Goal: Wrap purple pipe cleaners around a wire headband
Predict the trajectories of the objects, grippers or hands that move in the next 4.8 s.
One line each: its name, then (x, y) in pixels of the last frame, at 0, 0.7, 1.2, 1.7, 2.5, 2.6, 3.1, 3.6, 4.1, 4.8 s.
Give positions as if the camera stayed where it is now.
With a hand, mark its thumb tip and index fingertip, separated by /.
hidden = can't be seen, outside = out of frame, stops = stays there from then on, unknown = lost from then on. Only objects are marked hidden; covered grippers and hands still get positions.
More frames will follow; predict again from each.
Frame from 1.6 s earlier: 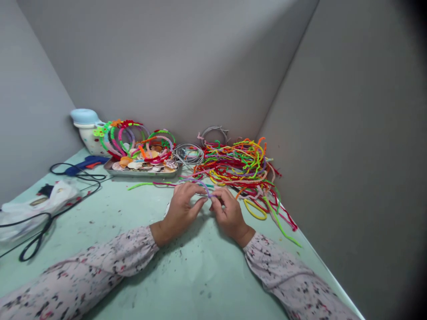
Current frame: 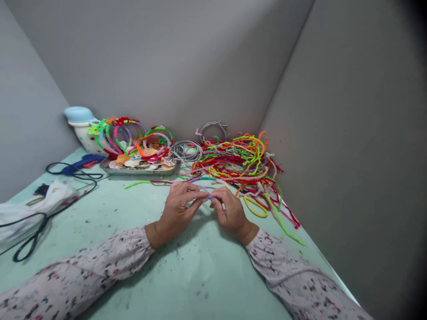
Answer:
wire headband with multicolored wrapping: (206, 179) (208, 175) (207, 178) (207, 179) (208, 184) (208, 184) (209, 186) stops
purple pipe cleaner: (209, 197) (209, 197) (203, 207) (203, 209) (203, 214) (203, 214) (202, 216) (201, 218) (203, 218) (198, 216)
left hand: (206, 198)/(209, 195) (205, 198)/(207, 197) (205, 198)/(207, 201) (206, 197)/(207, 201) (206, 198)/(205, 204) (206, 198)/(206, 204) (207, 198)/(205, 205) (206, 198)/(205, 206) (204, 202)/(209, 201) (207, 201)/(208, 199)

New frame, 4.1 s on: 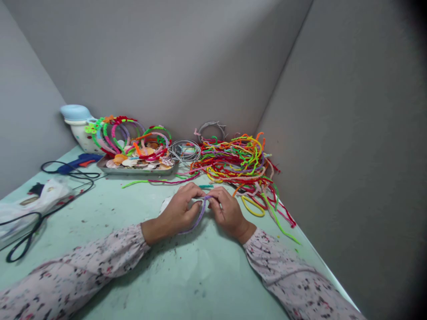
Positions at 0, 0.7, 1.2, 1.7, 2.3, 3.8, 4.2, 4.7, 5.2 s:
wire headband with multicolored wrapping: (206, 187) (206, 188) (206, 188) (206, 186) (207, 185) (210, 173) (210, 171) stops
purple pipe cleaner: (200, 217) (196, 216) (194, 195) (197, 185) (199, 184) (205, 179) (204, 176) (207, 174) (209, 183)
left hand: (202, 202)/(207, 201) (205, 201)/(206, 199) (205, 200)/(206, 200) (205, 201)/(205, 201) (205, 198)/(203, 200) (205, 183)/(200, 191) (205, 180)/(204, 187) (206, 184)/(208, 180) (207, 183)/(208, 181)
right hand: (212, 200)/(206, 198) (212, 200)/(206, 197) (211, 200)/(206, 198) (212, 201)/(206, 199) (213, 199)/(207, 197) (211, 190)/(207, 188) (213, 188)/(209, 186) stops

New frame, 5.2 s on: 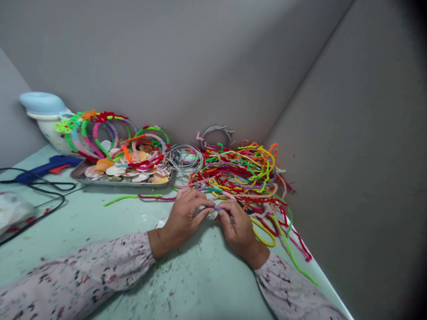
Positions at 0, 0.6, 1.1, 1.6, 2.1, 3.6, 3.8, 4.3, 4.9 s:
purple pipe cleaner: (216, 208) (217, 209) (214, 212) (210, 227) (213, 227) (210, 197) stops
left hand: (213, 209)/(214, 205) (213, 209)/(215, 209) (213, 209)/(213, 212) (213, 209)/(213, 212) (212, 211)/(216, 212) (212, 209)/(211, 212) (213, 210)/(211, 211) (214, 211)/(212, 212) (212, 209)/(207, 215)

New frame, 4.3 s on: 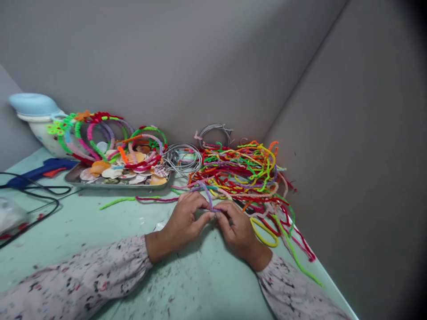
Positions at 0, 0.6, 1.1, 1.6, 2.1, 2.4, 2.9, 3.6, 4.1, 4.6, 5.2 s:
wire headband with multicolored wrapping: (212, 188) (212, 188) (212, 188) (214, 189) (215, 188) (216, 187) (217, 179) (220, 175) (219, 179) (217, 183) (216, 190)
purple pipe cleaner: (208, 196) (207, 198) (208, 198) (210, 196) (213, 195) (214, 197) (216, 208) (217, 213) (213, 222) (212, 229) (212, 231)

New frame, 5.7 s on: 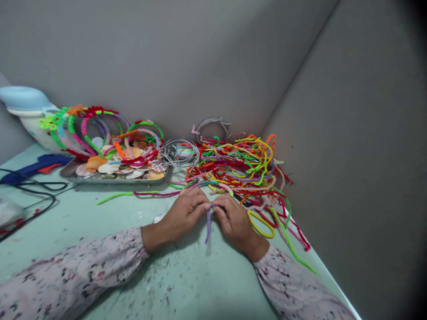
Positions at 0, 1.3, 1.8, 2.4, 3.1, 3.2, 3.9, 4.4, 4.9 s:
purple pipe cleaner: (209, 224) (213, 220) (213, 210) (208, 193) (208, 192) (207, 192) (208, 195) (208, 194) (212, 193)
left hand: (211, 204)/(209, 212) (210, 206)/(210, 205) (210, 205)/(210, 205) (209, 206)/(207, 208) (210, 205)/(206, 208) (210, 205)/(206, 209) (209, 204)/(204, 211) (208, 202)/(205, 210) (208, 203)/(209, 199)

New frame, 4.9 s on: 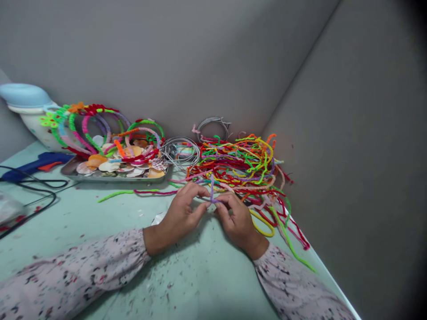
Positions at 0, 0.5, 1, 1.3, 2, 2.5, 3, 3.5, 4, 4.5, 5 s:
purple pipe cleaner: (212, 191) (212, 191) (212, 192) (212, 192) (214, 201) (214, 202) (215, 202) (211, 211) (209, 213) (209, 220) (209, 220)
left hand: (208, 202)/(209, 197) (210, 203)/(213, 200) (210, 203)/(213, 199) (210, 203)/(213, 199) (210, 203)/(213, 200) (211, 203)/(213, 199) (211, 203)/(214, 201) (211, 203)/(211, 205) (211, 201)/(210, 207) stops

